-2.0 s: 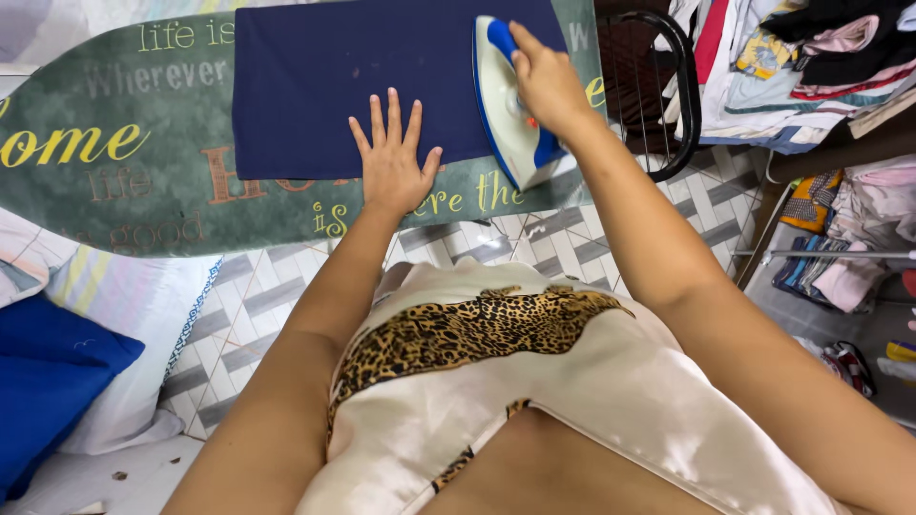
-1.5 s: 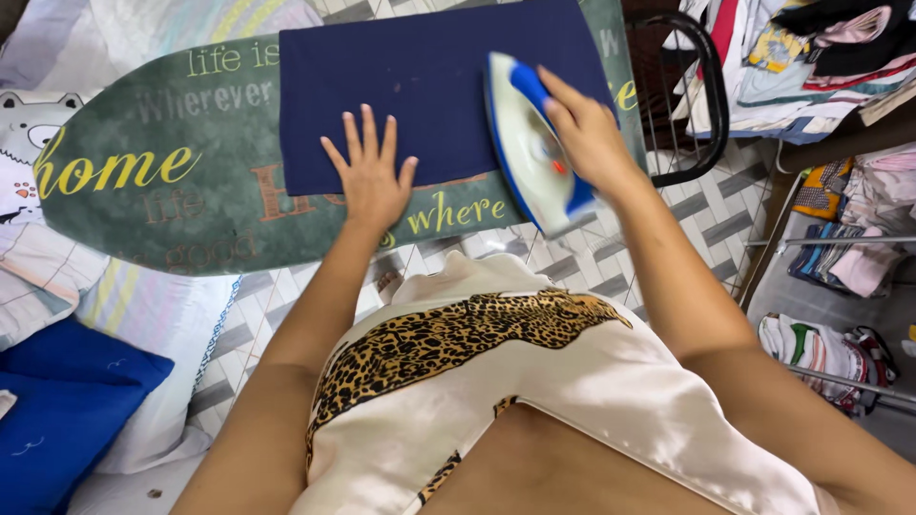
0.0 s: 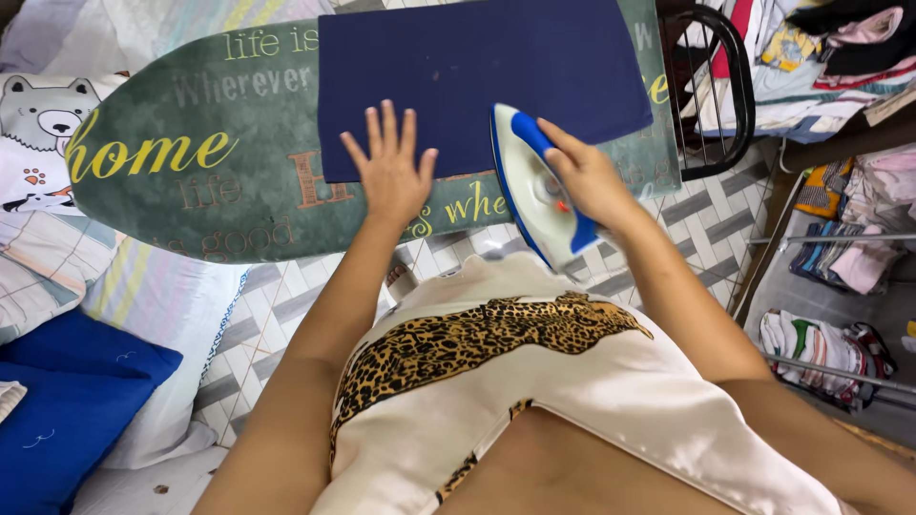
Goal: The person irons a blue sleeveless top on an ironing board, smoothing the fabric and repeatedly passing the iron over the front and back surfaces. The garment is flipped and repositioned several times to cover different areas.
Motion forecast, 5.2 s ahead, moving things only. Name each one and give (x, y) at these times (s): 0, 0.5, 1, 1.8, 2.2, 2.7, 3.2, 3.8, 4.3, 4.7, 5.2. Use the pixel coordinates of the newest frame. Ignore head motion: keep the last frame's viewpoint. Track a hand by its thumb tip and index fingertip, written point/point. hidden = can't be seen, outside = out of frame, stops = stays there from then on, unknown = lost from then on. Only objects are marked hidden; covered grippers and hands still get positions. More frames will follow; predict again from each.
blue and white iron: (545, 189) (464, 99) (455, 107) (419, 138) (405, 129) (376, 112) (390, 160) (488, 99) (542, 127) (563, 138) (633, 82)
left hand: (431, 150)/(408, 109) (346, 166)/(324, 126) (342, 164)/(334, 126) (343, 161)/(324, 153) (341, 160)/(327, 161) (334, 159)/(325, 164) (333, 165)/(324, 164) (310, 147)/(298, 138) (390, 132)/(355, 89) (380, 134)/(346, 93) (519, 137)/(494, 82)
right hand: (544, 145)/(537, 109) (466, 46)/(463, 17) (472, 63)/(468, 32) (438, 105)/(434, 71) (425, 96)/(415, 62) (378, 67)/(358, 40) (398, 141)/(378, 115) (512, 70)/(497, 62) (523, 120)/(524, 119) (531, 131)/(532, 135) (609, 36)/(613, 46)

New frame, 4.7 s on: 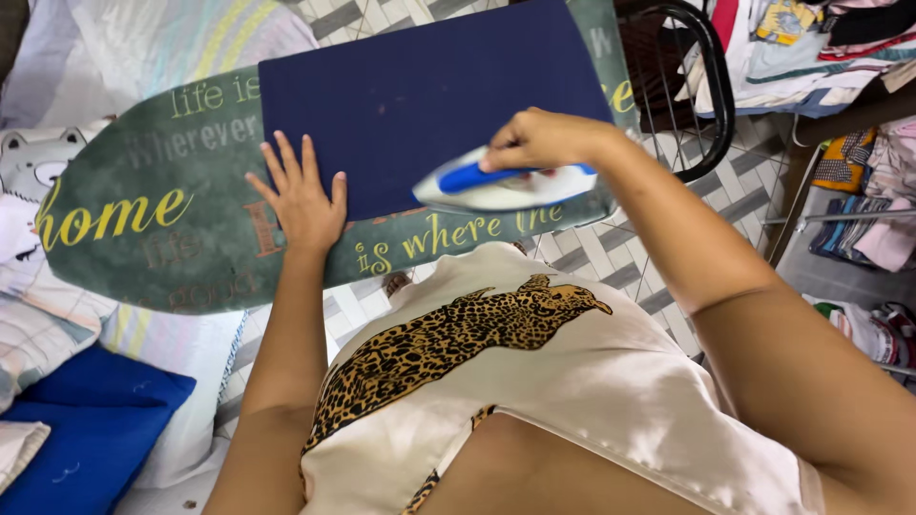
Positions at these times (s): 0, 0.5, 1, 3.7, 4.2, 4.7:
blue and white iron: (505, 180) (573, 114) (650, 79) (639, 82) stops
navy blue sleeveless top: (432, 112) (432, 112) (432, 112) outside (394, 124) (399, 134)
left hand: (342, 175)/(304, 138) (484, 163)/(452, 111) (472, 164)/(442, 111) outside (299, 230)/(304, 230) (286, 133)/(261, 136)
right hand: (486, 164)/(491, 164) (557, 58)/(566, 65) (647, 18)/(640, 45) unknown

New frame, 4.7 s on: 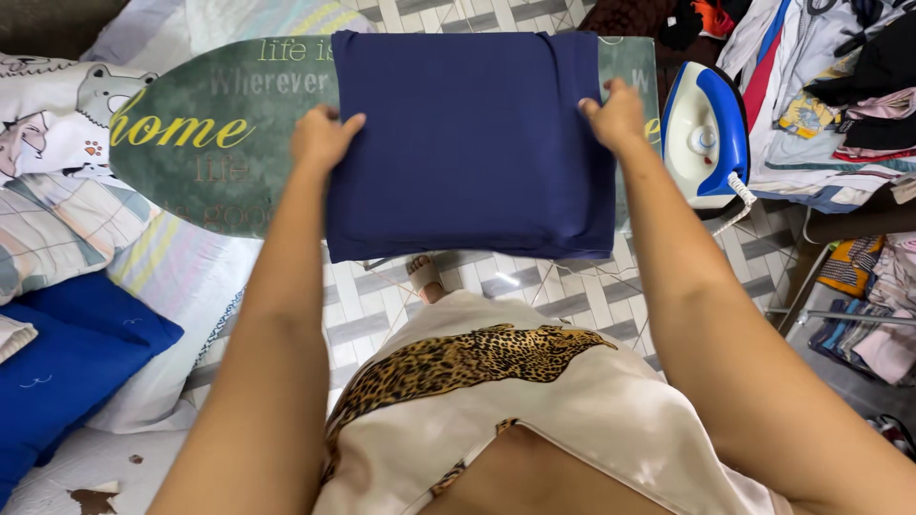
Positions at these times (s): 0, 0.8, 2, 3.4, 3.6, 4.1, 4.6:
navy blue sleeveless top: (469, 146) (485, 171) (489, 191) (478, 150) (478, 150) (470, 172) (486, 166)
left hand: (359, 126)/(334, 124) (364, 144)/(351, 153) (430, 187)/(416, 153) (465, 161)/(447, 113) (438, 202)/(411, 156) (321, 195)/(317, 179) (496, 199)/(486, 153)
right hand: (581, 109)/(603, 94) (603, 149)/(623, 141) (570, 149)/(592, 124) (538, 173)/(560, 134) (572, 192)/(603, 155) (610, 173)/(620, 177) (565, 197)/(591, 157)

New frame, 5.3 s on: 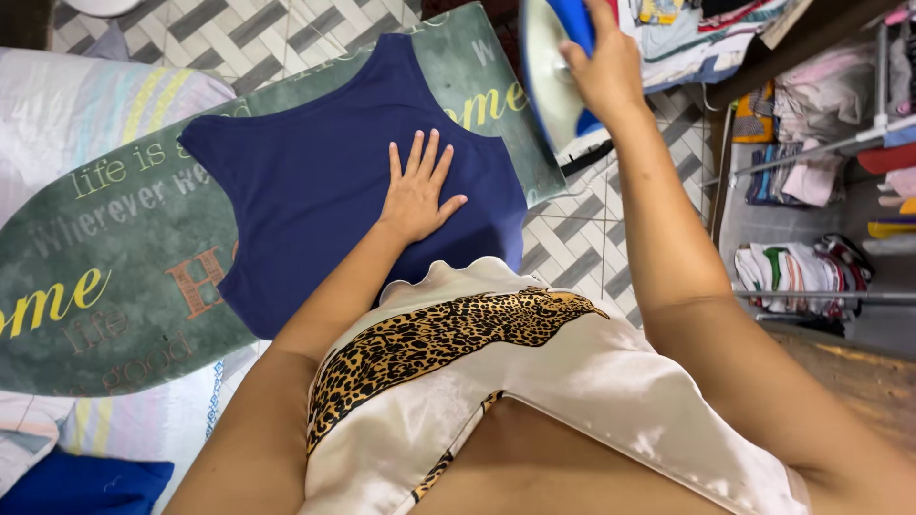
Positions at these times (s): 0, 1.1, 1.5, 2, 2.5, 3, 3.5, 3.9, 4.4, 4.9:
blue and white iron: (561, 69) (454, 125) (453, 137) (449, 134) (457, 127) (515, 125) (507, 184) (509, 173) (398, 132) (377, 137)
left hand: (465, 200)/(447, 148) (415, 182)/(395, 137) (414, 183)/(394, 135) (412, 183)/(393, 136) (414, 183)/(394, 136) (411, 183)/(391, 136) (414, 181)/(388, 136) (385, 180)/(352, 136) (283, 160)/(248, 121) (273, 160)/(237, 118)
right hand: (563, 50)/(583, 2) (454, 105)/(449, 61) (455, 115)/(447, 70) (451, 111)/(444, 67) (462, 105)/(453, 59) (525, 127)/(530, 71) (511, 175)/(504, 133) (510, 166)/(508, 120) (392, 113)/(390, 67) (381, 121)/(377, 73)

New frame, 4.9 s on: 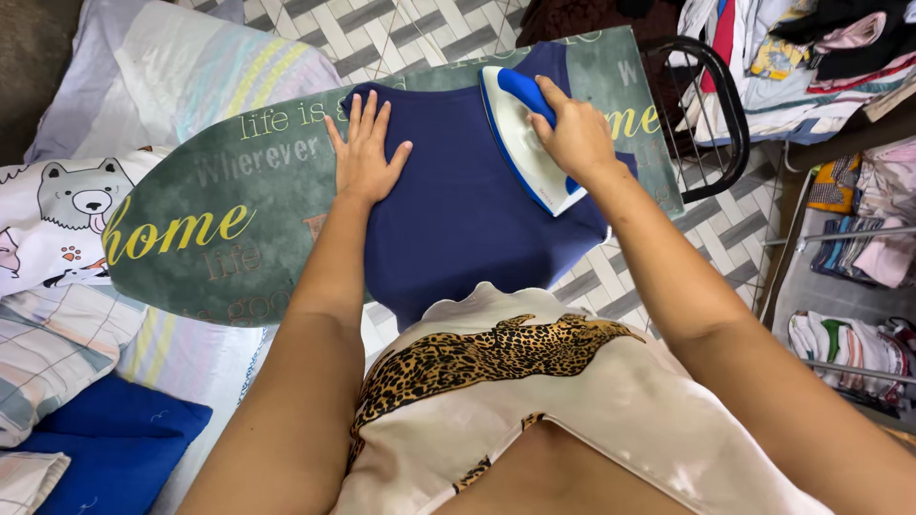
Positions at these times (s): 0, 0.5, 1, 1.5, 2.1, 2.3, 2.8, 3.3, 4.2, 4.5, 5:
blue and white iron: (532, 140) (480, 152) (425, 133) (432, 142) (460, 174) (461, 184) (563, 148) (571, 114) (451, 228) (450, 235) (444, 242)
left hand: (410, 148)/(386, 105) (359, 108)/(351, 85) (354, 95)/(345, 87) (348, 91)/(340, 86) (352, 91)/(345, 87) (353, 95)/(358, 98) (353, 134)/(326, 110) (347, 225)/(330, 239) (355, 242)/(342, 235) stops
right hand: (534, 126)/(542, 81) (482, 142)/(477, 91) (424, 124)/(413, 77) (431, 134)/(418, 89) (463, 173)/(444, 131) (464, 189)/(446, 149) (559, 133)/(576, 92) (565, 94)/(579, 59) (446, 227)/(430, 191) (447, 234)/(429, 199) (441, 242)/(420, 209)

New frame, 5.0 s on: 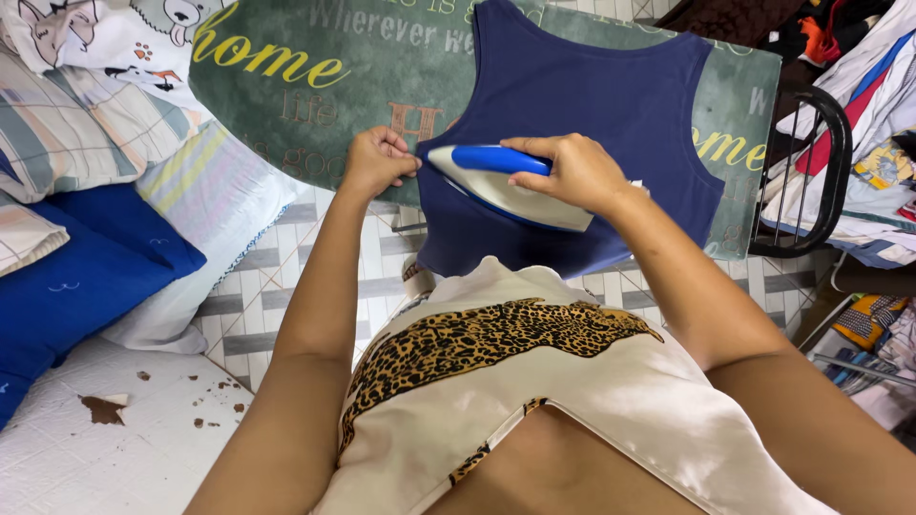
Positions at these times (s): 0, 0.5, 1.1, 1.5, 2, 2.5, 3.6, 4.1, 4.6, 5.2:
blue and white iron: (511, 186) (507, 181) (520, 181) (559, 149) (591, 137) (738, 221) (808, 216) (717, 158) (741, 143) (807, 188)
left hand: (417, 160)/(403, 147) (417, 175)/(395, 141) (417, 174)/(394, 149) (489, 167)/(488, 125) (505, 178)/(482, 119) (565, 160)/(548, 98) (622, 189)/(619, 125) (639, 210)/(640, 150) (635, 210)/(639, 150) (677, 217)/(677, 153)
right hand: (510, 184)/(502, 144) (505, 183)/(496, 143) (527, 171)/(522, 131) (563, 132)/(574, 92) (589, 125)/(605, 88) (744, 214)/(765, 183) (826, 216)/(848, 183) (728, 139)/(759, 110) (756, 122)/(791, 95) (831, 162)/(863, 144)

